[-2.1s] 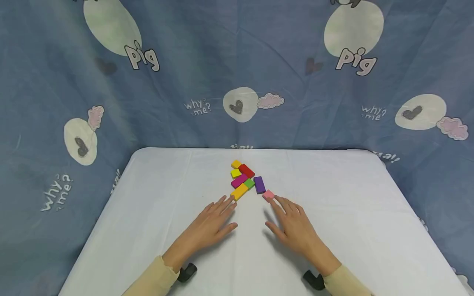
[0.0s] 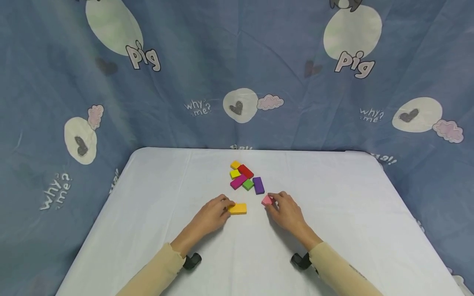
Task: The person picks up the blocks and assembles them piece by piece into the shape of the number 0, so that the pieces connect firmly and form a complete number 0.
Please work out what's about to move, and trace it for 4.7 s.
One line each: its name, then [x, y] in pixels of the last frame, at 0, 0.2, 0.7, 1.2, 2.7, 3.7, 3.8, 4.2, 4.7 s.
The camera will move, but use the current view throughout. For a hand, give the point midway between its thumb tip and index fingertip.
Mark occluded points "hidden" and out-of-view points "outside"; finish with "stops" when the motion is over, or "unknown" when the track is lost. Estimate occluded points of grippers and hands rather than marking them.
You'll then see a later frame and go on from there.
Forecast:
long yellow-orange rectangular block: [237, 209] [237, 209] [239, 215] [240, 218] [243, 225] [244, 232] stops
small pink square block: [267, 201] [267, 201] [266, 204] [266, 207] [265, 216] [262, 221] [262, 222] [262, 223] [262, 226]
left hand: [226, 208] [226, 206] [227, 211] [230, 214] [232, 223] [234, 228] stops
right hand: [260, 200] [259, 199] [258, 202] [259, 203] [256, 211] [253, 217] [253, 217] stops

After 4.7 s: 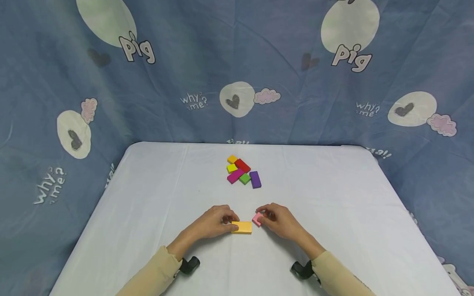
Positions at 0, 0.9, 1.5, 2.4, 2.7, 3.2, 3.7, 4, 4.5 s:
left hand: [231, 224] [232, 226] [232, 226] [224, 198] [223, 191] [225, 186] [229, 190] [233, 191] [236, 191]
right hand: [251, 215] [250, 218] [250, 219] [244, 228] [243, 232] [243, 233] [244, 235] stops

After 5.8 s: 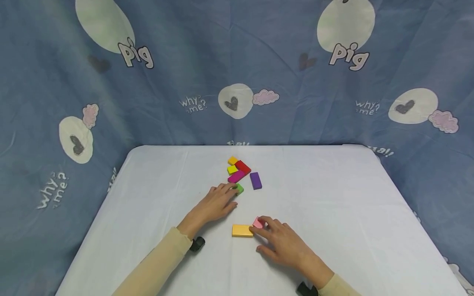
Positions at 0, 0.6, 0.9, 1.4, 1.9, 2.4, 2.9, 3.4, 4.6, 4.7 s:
small green square block: [238, 189] [234, 195] [231, 197] [230, 200] [230, 203] [229, 206] [229, 208] [228, 211] [227, 216] [227, 216]
left hand: [232, 197] [230, 200] [228, 197] [226, 198] [224, 201] [224, 203] [223, 206] [223, 208] [221, 214] [221, 214]

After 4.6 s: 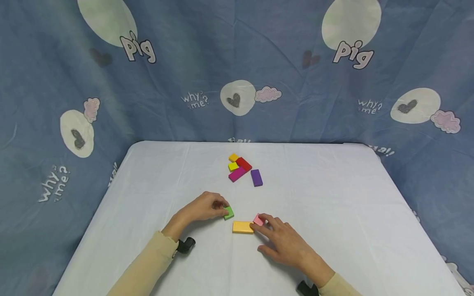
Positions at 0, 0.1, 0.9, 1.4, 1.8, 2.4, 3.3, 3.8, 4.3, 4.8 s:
left hand: [222, 210] [222, 210] [222, 214] [223, 215] [223, 215] [222, 192] [225, 185] stops

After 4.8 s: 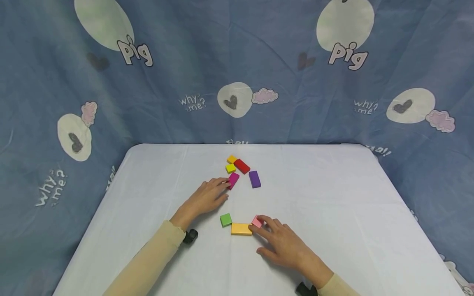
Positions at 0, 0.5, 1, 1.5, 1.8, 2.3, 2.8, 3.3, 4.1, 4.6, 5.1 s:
long magenta rectangular block: [232, 181] [231, 182] [230, 183] [227, 185] [227, 187] [226, 191] [225, 195] [225, 197] [225, 201] stops
left hand: [223, 190] [224, 183] [226, 180] [224, 180] [223, 183] [222, 187] [221, 190] [221, 193] [222, 198] stops

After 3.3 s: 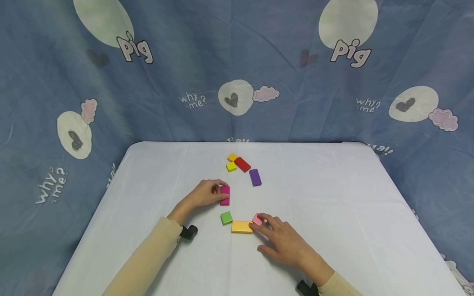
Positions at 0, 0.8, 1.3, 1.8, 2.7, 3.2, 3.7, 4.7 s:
left hand: [221, 192] [222, 196] [223, 197] [223, 198] [223, 198] [218, 201] [217, 212] [217, 219]
right hand: [246, 235] [246, 235] [246, 235] [246, 235] [246, 235] [246, 235] [246, 235] [260, 193]

